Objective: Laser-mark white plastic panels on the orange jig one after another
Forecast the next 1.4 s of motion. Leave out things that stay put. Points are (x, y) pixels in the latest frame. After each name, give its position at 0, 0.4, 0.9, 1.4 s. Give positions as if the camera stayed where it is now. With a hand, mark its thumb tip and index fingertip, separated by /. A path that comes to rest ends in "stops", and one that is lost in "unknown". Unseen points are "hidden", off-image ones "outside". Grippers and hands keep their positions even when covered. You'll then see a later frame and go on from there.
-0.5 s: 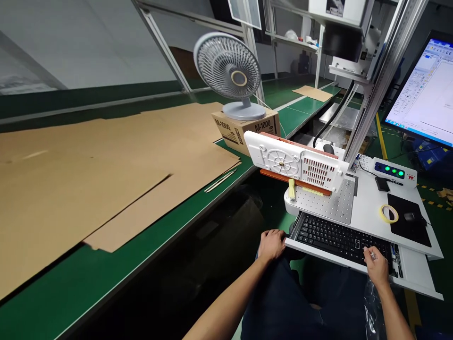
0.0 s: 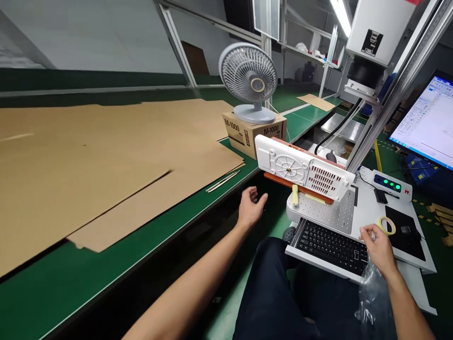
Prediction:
clear plastic bag: (372, 297) (356, 257) (349, 258) (349, 248)
left hand: (266, 195)/(256, 188) (272, 158)/(250, 144) (272, 157)/(259, 149) (272, 156)/(259, 148)
right hand: (361, 227)/(362, 233) (339, 187)/(347, 191) (337, 188)/(344, 188) (338, 187)/(343, 187)

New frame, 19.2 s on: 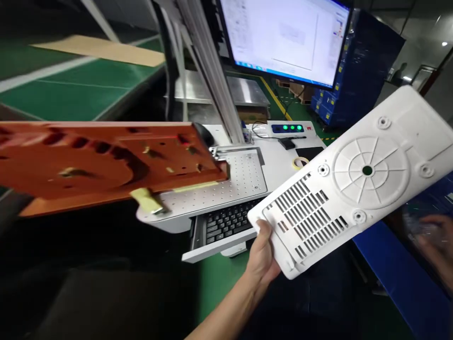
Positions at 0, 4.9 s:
white plastic panel: (343, 187) (107, 235)
left hand: (261, 216)/(290, 205) outside

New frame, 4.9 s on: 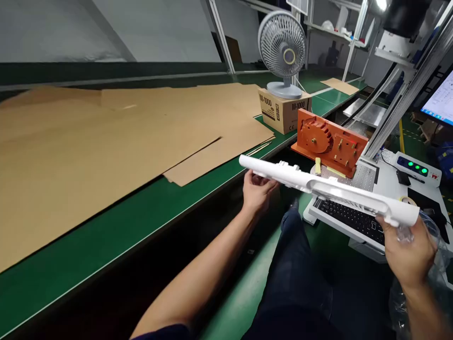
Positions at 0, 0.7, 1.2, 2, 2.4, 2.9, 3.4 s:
white plastic panel: (326, 189) (324, 142) (330, 143) stops
clear plastic bag: (419, 283) (372, 227) (374, 226) (373, 219) (374, 219) (376, 227) (384, 241)
left hand: (279, 180)/(260, 170) (294, 130)/(285, 119) unknown
right hand: (382, 216)/(393, 213) (357, 158)/(366, 160) (360, 159)/(368, 161) (360, 157)/(369, 160) (360, 156)/(370, 157) (361, 158)/(368, 159) (368, 171)/(373, 174)

